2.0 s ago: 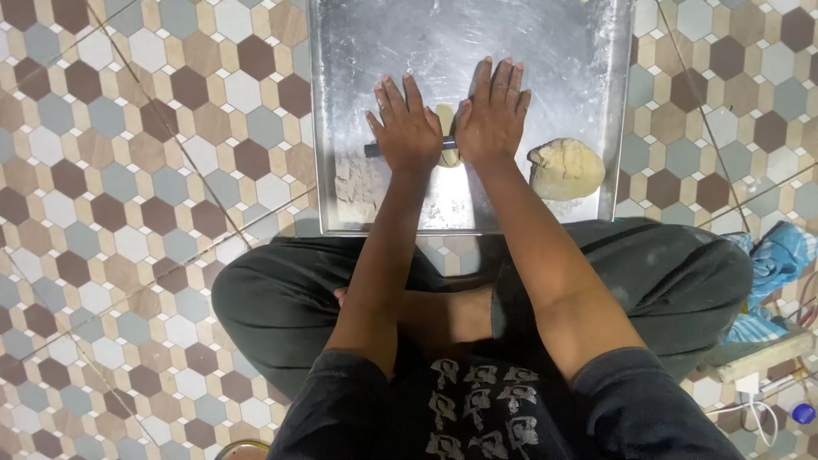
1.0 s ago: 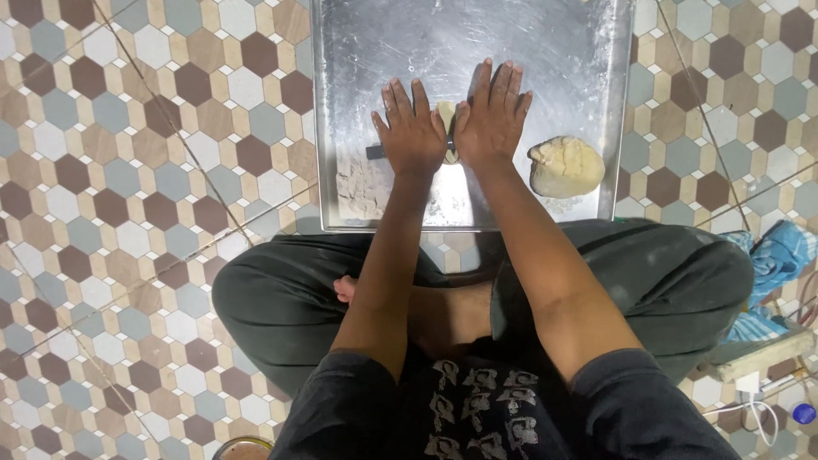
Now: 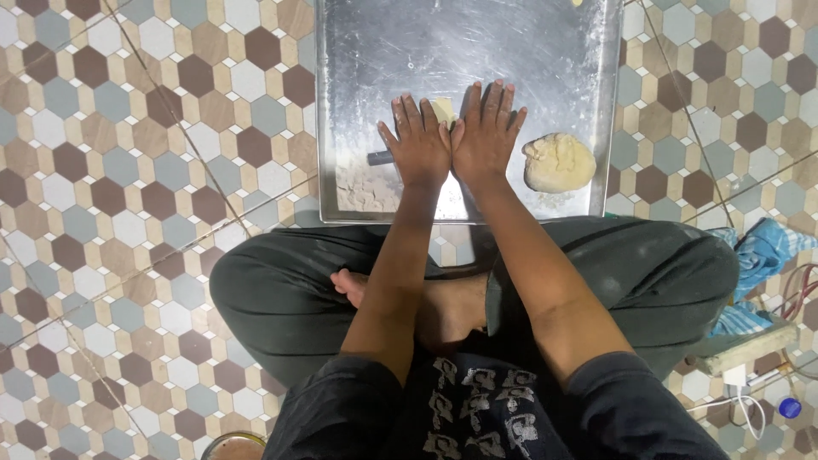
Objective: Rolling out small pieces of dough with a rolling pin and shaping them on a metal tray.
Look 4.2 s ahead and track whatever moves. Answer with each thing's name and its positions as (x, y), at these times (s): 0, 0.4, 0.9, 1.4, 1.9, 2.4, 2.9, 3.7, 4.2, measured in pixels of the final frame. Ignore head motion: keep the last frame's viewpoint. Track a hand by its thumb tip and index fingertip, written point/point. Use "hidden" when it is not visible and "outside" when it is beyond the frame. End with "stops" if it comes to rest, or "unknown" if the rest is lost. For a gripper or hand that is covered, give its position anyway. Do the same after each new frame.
thin dark rolling pin: (441, 151) (438, 141) (443, 151) (444, 140) (445, 144) (452, 168) (457, 184) stops
left hand: (444, 125)/(423, 101) (440, 105)/(419, 78) (447, 128)/(423, 100) (444, 98)/(421, 71) (447, 115)/(425, 86) (443, 155)/(427, 123) (456, 150)/(442, 115) (456, 152)/(450, 128) (457, 153)/(452, 128)
right hand: (458, 123)/(480, 84) (458, 104)/(480, 62) (459, 124)/(484, 84) (462, 95)/(484, 55) (462, 110)/(485, 70) (472, 151)/(498, 114) (488, 176)/(499, 151) (479, 144)/(475, 145) (476, 142)/(474, 146)

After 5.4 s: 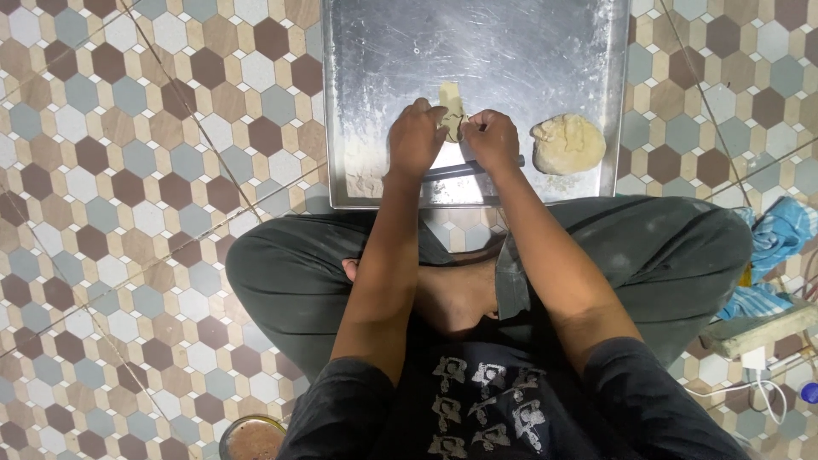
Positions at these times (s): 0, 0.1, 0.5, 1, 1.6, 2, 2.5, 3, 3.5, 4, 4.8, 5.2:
flattened strip of dough: (450, 105) (450, 103) (449, 104) (450, 105) (451, 102) (450, 103) (452, 107) (451, 105) (430, 107) (417, 109) (414, 120) (414, 120)
small metal cookie cutter: (454, 125) (454, 125) (454, 125) (454, 125) (454, 125) (454, 125) (454, 134) (457, 132) (453, 132) (454, 130) (456, 134) (499, 126)
left hand: (443, 130)/(444, 114) (444, 138)/(444, 119) (448, 137)/(449, 118) (448, 139)/(448, 119) (451, 135)/(447, 120) (453, 125)/(441, 123) (441, 120)/(439, 118) (449, 119)/(448, 119) (414, 111)/(412, 110) (398, 108)/(390, 100) (400, 130)/(404, 122) (410, 131)/(410, 124)
right hand: (468, 127)/(470, 130) (468, 126)/(468, 128) (468, 129)/(468, 132) (468, 133)/(468, 139) (466, 134)/(451, 122) (458, 148)/(468, 106) (461, 148)/(465, 121) (458, 146)/(462, 119) (457, 146)/(458, 119) (458, 146)/(460, 120) (462, 150)/(468, 126) (499, 144)/(512, 117)

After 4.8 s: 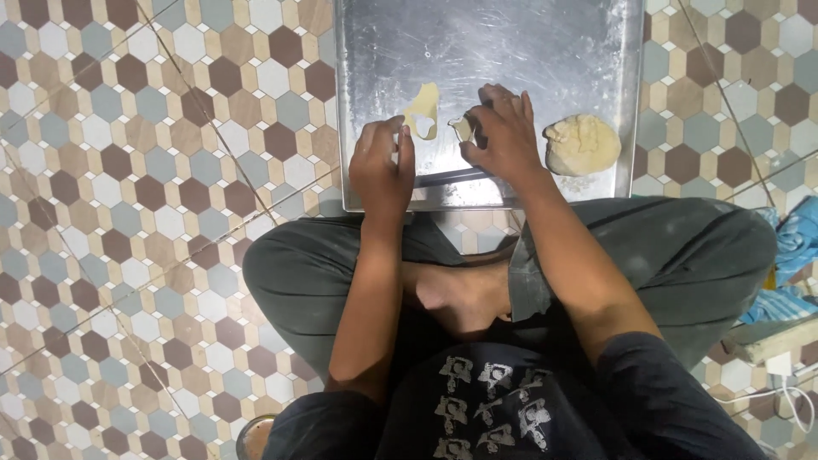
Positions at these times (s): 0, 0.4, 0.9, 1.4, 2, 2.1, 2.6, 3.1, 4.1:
small metal cookie cutter: (460, 129) (504, 119) stops
small cut-out dough shape: (461, 130) (461, 130) (459, 138) (461, 144) (456, 168) (456, 165) (433, 151) (439, 139) (532, 41)
left hand: (401, 127)/(404, 119) (412, 127)/(412, 120) (405, 133)/(404, 124) (403, 135)/(403, 124) (459, 150)/(454, 149) (456, 159)/(449, 161) (443, 155)/(436, 154) (456, 149)/(443, 147) (516, 47)/(523, 20)
right hand: (466, 145)/(472, 121) (504, 137)/(517, 110) (466, 147)/(474, 134) (472, 142)/(471, 142) (467, 160)/(468, 160) (470, 162)/(471, 164) (626, 182)/(529, 137) (587, 133)/(524, 147) (601, 100)/(588, 91)

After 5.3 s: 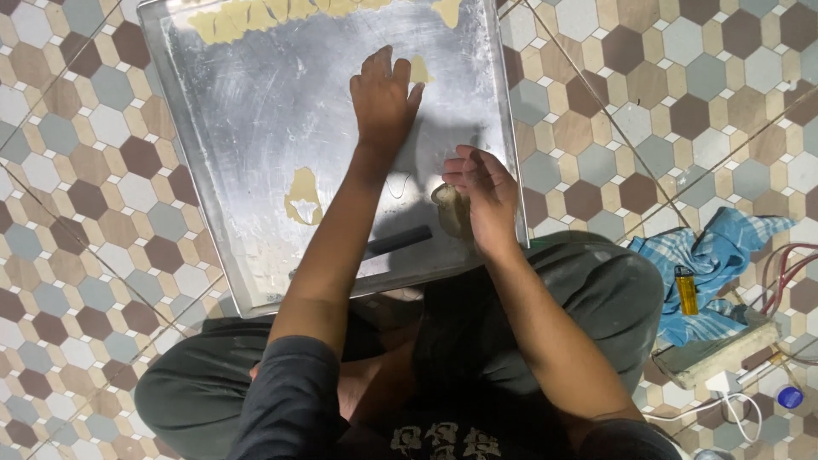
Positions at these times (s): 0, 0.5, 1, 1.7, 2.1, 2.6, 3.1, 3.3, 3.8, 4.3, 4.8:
small cut-out dough shape: (419, 72) (419, 31) (419, 30) (421, 31) (422, 32) (422, 34) (429, 38) stops
left hand: (419, 87)/(405, 68) (419, 48)/(402, 32) (420, 45)/(404, 32) (421, 45)/(405, 30) (412, 49)/(406, 33) (408, 52)/(407, 42) (418, 54)/(413, 43) (417, 54)/(414, 43) (424, 54)/(417, 40) stops
right hand: (467, 166)/(459, 152) (463, 165)/(452, 151) (456, 167)/(445, 155) (450, 173)/(442, 159) stops

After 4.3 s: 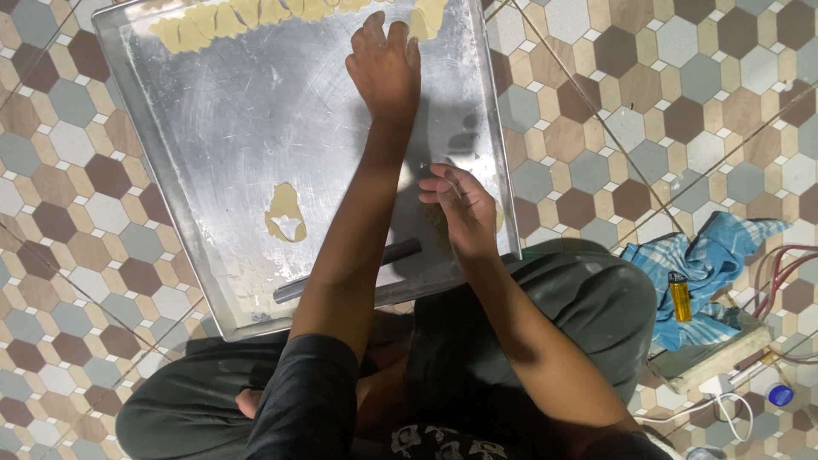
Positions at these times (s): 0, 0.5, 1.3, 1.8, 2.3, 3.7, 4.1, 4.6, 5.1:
left hand: (412, 44)/(402, 29) (413, 42)/(403, 31) (415, 41)/(405, 30) (417, 43)/(406, 31) (418, 41)/(407, 29) (416, 38)/(407, 26) (419, 40)/(409, 24) (379, 46)/(360, 23) (197, 323)/(197, 318)

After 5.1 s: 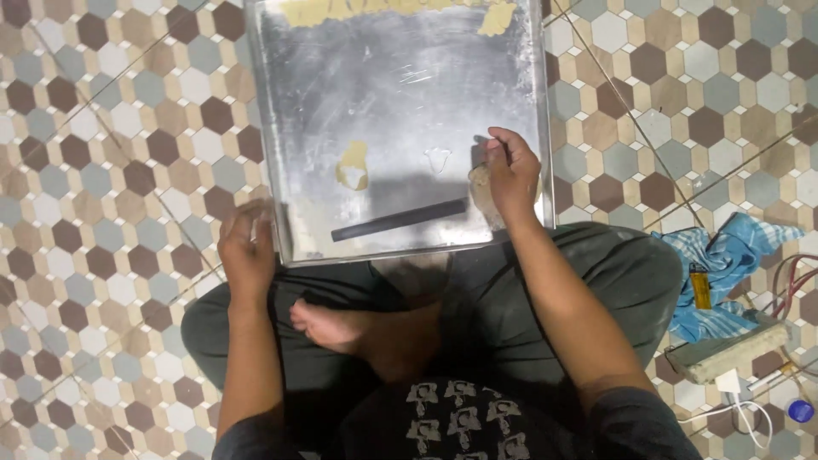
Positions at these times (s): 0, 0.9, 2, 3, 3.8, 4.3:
flattened strip of dough: (353, 166) (350, 172) (368, 169) (378, 158) (357, 213) (375, 220)
left hand: (266, 215)/(268, 209) (266, 216)/(262, 209) (266, 208)/(255, 196) (267, 203)/(257, 190) (338, 217)/(351, 200) (357, 219)/(362, 213)
right hand: (495, 144)/(489, 132) (355, 161)/(351, 144) (383, 163)/(376, 160) (387, 162)/(390, 156) (355, 227)/(359, 224) (367, 238)/(374, 226)

